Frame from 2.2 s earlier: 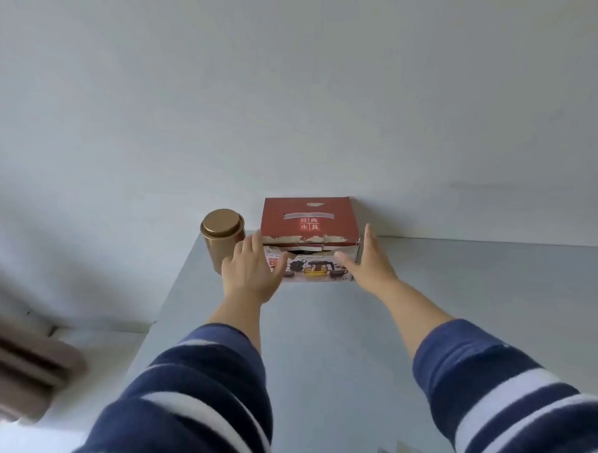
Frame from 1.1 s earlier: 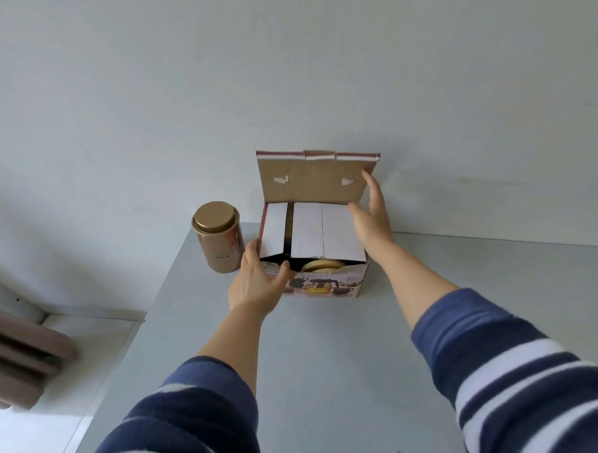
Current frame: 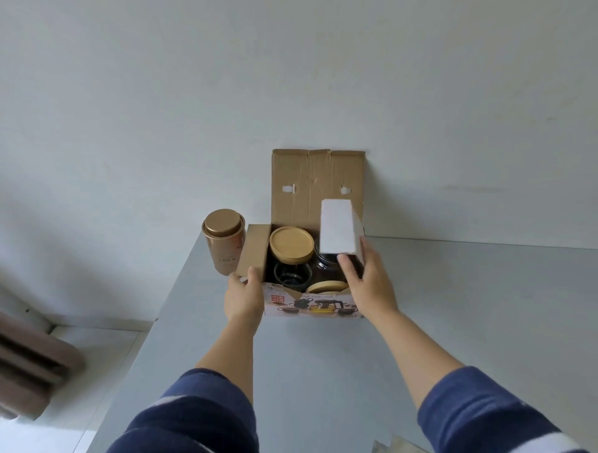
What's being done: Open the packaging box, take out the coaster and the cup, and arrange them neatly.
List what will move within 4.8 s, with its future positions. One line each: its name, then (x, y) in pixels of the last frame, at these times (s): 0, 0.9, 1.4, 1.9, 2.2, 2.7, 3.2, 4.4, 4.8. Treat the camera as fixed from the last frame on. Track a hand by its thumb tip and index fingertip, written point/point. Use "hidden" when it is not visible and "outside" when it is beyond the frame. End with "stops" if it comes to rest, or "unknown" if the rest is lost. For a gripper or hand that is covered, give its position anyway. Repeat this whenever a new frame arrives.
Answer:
round wooden coaster: (292, 243) (292, 243) (292, 243) (292, 243) (292, 243) (292, 242) (292, 243) (446, 251) (446, 247)
round wooden coaster: (292, 259) (292, 259) (292, 259) (292, 259) (292, 259) (300, 257) (295, 260) (447, 265) (449, 264)
round wooden coaster: (327, 287) (321, 295) (322, 289) (317, 291) (316, 288) (318, 290) (322, 279) (523, 256) (517, 253)
round wooden coaster: hidden hidden hidden hidden hidden hidden (315, 272) (507, 271) (503, 267)
left hand: (254, 267)/(252, 276) (286, 285)/(268, 273) (285, 286)/(269, 274) (286, 282)/(259, 273) (271, 255)/(263, 262) (278, 248)/(260, 255) (281, 239)/(268, 259) (439, 251)/(428, 257) (448, 248)/(426, 258)
right hand: (342, 252)/(358, 237) (340, 282)/(332, 284) (347, 291)/(333, 284) (331, 294)/(329, 299) (336, 289)/(340, 294) (334, 276)/(309, 262) (330, 277)/(318, 271) (534, 263)/(529, 257) (526, 262)/(521, 263)

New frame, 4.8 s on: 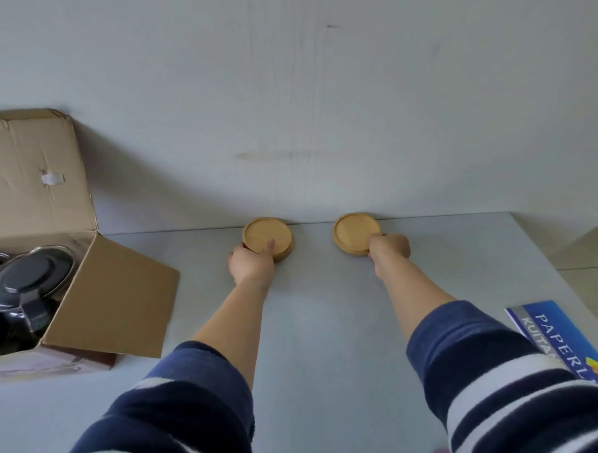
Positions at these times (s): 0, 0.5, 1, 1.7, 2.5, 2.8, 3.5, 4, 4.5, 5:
round wooden coaster: (266, 235) (273, 237) (276, 252) (279, 307) stops
round wooden coaster: (357, 233) (355, 233) (366, 244) (370, 298) (363, 303) stops
glass cup with black handle: outside outside outside outside outside outside outside (193, 204) (269, 237) (265, 236)
glass cup with black handle: outside outside outside outside outside outside outside (305, 187) (360, 228) (359, 224)
left hand: (269, 236)/(253, 249) (291, 252)/(245, 242) (298, 265)/(242, 247) (292, 320)/(233, 286) outside outside outside (207, 218)/(167, 190) (285, 249)/(252, 221) (277, 229)/(221, 197)
right hand: (375, 241)/(375, 240) (338, 251)/(380, 237) (343, 262)/(389, 238) (342, 316)/(408, 277) outside outside/(19, 270) outside (267, 185)/(320, 182) (337, 228)/(376, 224) (330, 234)/(396, 202)

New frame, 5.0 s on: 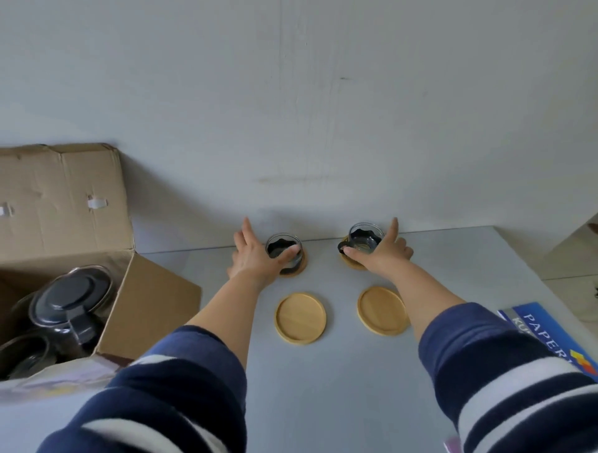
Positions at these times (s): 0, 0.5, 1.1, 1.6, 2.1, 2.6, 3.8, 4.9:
glass cup with black handle: (23, 358) (23, 358) (23, 358) (23, 358) (48, 346) (3, 345) (304, 310) (289, 318)
glass cup with black handle: hidden hidden hidden outside (72, 263) (110, 286) (387, 301) (376, 310)
left hand: (298, 245)/(245, 218) (15, 295)/(5, 273) outside outside (16, 357)/(22, 333) (16, 367)/outside (321, 325)/(292, 284) outside
right hand: (343, 249)/(398, 219) (172, 267)/(199, 234) outside/(53, 304) outside/(26, 273) (34, 273)/(120, 239) (63, 292)/(150, 255) (360, 304)/(404, 290) (110, 306)/(129, 307)

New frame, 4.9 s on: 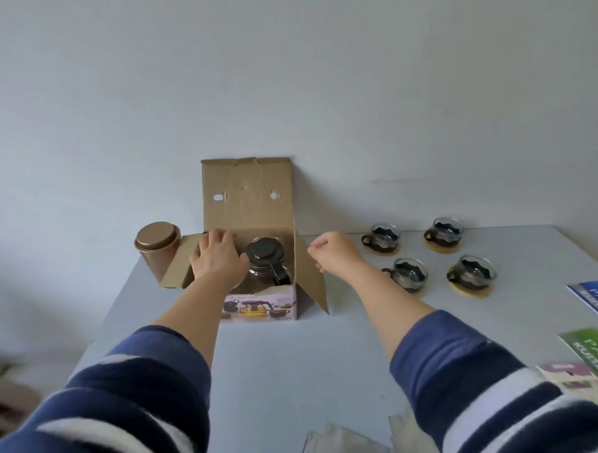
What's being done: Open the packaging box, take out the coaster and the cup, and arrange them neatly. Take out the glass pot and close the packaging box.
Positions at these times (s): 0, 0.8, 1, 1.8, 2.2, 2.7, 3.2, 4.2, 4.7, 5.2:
red cardboard packaging box: (252, 262) (252, 266) (253, 265) (247, 284) (247, 285) (244, 284) (233, 287) (253, 279) (254, 278) (244, 258)
glass pot with black lid: (265, 262) (256, 258) (258, 238) (338, 235) stops
left hand: (244, 250)/(232, 230) (197, 277)/(196, 264) (195, 279)/(194, 261) (179, 300)/(178, 282) (180, 301)/(179, 286) (177, 307)/(177, 287) (178, 278)/(178, 269) (211, 291)/(212, 281) (212, 303)/(211, 283) (221, 257)/(220, 246)
right hand: (315, 249)/(315, 254) (269, 261)/(284, 266) (275, 226)/(287, 235) (338, 242)/(348, 247) (336, 245)/(361, 248) (320, 312)/(328, 314) (257, 267)/(278, 239) (285, 228)/(304, 224) (291, 238)/(289, 228) (268, 249)/(265, 225)

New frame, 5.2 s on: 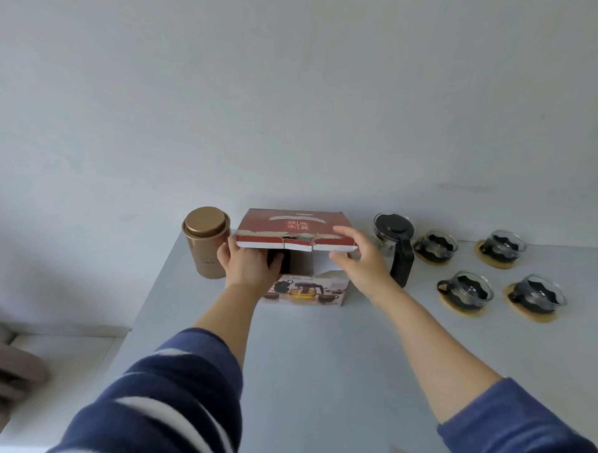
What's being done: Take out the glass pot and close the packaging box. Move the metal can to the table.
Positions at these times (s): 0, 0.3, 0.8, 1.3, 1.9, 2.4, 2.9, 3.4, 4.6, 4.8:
red cardboard packaging box: (299, 257) (297, 252) (297, 248) (297, 243) stops
gold metal can: (207, 242) (207, 242) (207, 242) (207, 242) (207, 242) (212, 241) (252, 246) (523, 252) (554, 237) (552, 236)
left hand: (276, 253)/(272, 241) (263, 259)/(245, 230) (253, 247)/(256, 226) (251, 250)/(253, 223) (207, 339)/(198, 313) (211, 339)/(200, 313) (234, 338)/(220, 317) (446, 343)/(425, 314) (478, 334)/(442, 310) (483, 334)/(444, 306)
right hand: (336, 252)/(332, 225) (347, 237)/(344, 219) (341, 249)/(340, 232) (337, 250)/(333, 238) (208, 286)/(222, 253) (189, 255)/(227, 228) (228, 265)/(264, 226) (518, 265)/(540, 237) (551, 253)/(597, 239) (576, 268)/outside

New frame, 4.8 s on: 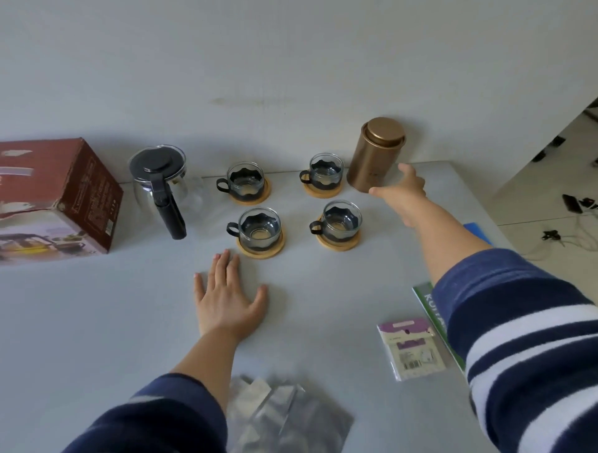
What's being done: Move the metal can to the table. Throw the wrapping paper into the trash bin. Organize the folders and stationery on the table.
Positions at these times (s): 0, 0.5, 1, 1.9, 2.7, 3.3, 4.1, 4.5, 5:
silver wrapping paper: (285, 417) (285, 417) (250, 359) (237, 370) (525, 444) hidden hidden hidden hidden
small purple and white stationery packet: (410, 348) (410, 348) (410, 348) (410, 348) (410, 348) (410, 348) (410, 348) (420, 343) (426, 326)
green Paperline receipt book: (435, 313) (435, 313) (435, 313) (435, 313) (435, 313) (435, 313) (435, 313) (470, 368) (478, 369)
left hand: (260, 278)/(233, 252) (115, 392)/(90, 350) outside outside outside outside (528, 399)/(500, 353) (423, 358)/(392, 309) (425, 296)/(400, 313)
right hand: (372, 188)/(403, 165) (306, 358)/(303, 309) outside/(264, 386) outside outside outside outside (473, 365)/(500, 331) (471, 350)/(484, 318)

